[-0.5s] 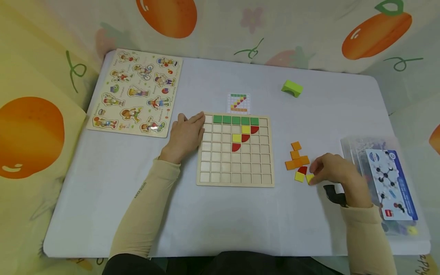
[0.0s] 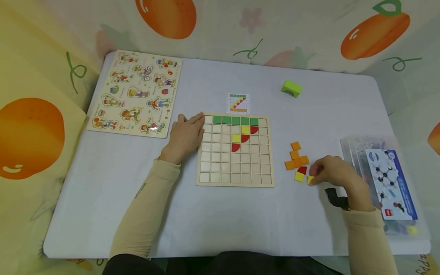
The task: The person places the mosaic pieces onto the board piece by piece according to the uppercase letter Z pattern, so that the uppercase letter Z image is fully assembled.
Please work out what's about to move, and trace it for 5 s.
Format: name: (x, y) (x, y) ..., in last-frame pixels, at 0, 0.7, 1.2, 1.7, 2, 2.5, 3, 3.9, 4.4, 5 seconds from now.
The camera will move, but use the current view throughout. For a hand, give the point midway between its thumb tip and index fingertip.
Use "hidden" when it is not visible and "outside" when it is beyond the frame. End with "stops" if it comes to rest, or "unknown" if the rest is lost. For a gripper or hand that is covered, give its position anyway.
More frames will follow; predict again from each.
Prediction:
yellow square tile: (311, 180) (257, 149) (226, 147) stops
red quarter-circle tile: (302, 170) (302, 170) (302, 170) (302, 170) (302, 170) (302, 170) (302, 170) (303, 168) (261, 155) (226, 156)
right hand: (306, 181) (256, 146) (222, 145) (222, 148) (241, 146) (274, 159) (294, 175) (297, 168) (257, 154) (226, 155)

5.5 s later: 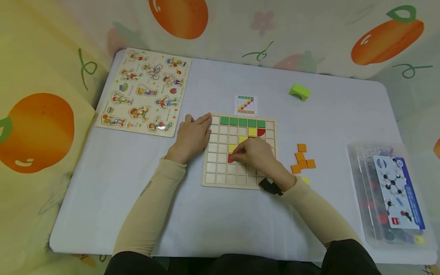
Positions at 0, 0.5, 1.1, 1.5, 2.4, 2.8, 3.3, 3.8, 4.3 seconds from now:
yellow square tile: (305, 181) (305, 181) (305, 181) (304, 182) (255, 162) (225, 157) stops
right hand: (228, 158) (254, 152) (289, 163) (297, 182) (252, 162) (225, 155) (219, 156) (216, 158) (242, 148)

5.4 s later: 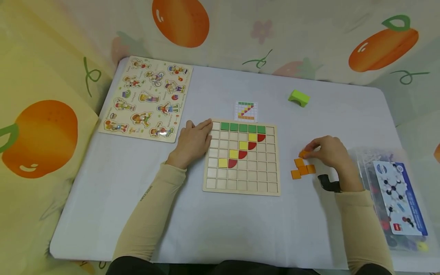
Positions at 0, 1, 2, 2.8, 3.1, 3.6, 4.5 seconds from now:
orange square tile: (304, 154) (233, 168) (222, 173) stops
orange square tile: (299, 163) (299, 163) (299, 163) (299, 163) (297, 163) (288, 159) (232, 174)
right hand: (300, 153) (230, 166) (234, 163) (291, 159) (292, 162) (287, 158) (230, 172)

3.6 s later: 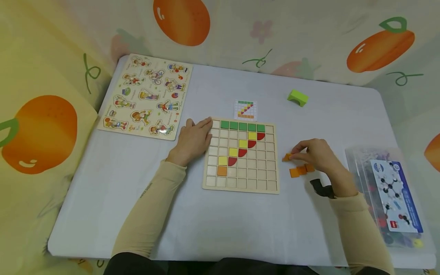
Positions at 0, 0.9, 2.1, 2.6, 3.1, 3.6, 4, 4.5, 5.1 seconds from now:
orange square tile: (287, 157) (232, 172) stops
orange square tile: (294, 173) (294, 173) (294, 173) (293, 171) (263, 163) (242, 170) stops
right hand: (286, 157) (230, 170) (283, 169) (287, 170) (260, 161) (238, 168) (237, 171) (268, 156) (302, 160)

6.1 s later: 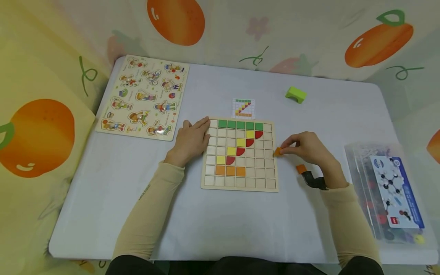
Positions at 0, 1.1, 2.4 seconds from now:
orange square tile: (278, 152) (251, 172) (250, 172)
right hand: (277, 151) (247, 170) (295, 163)

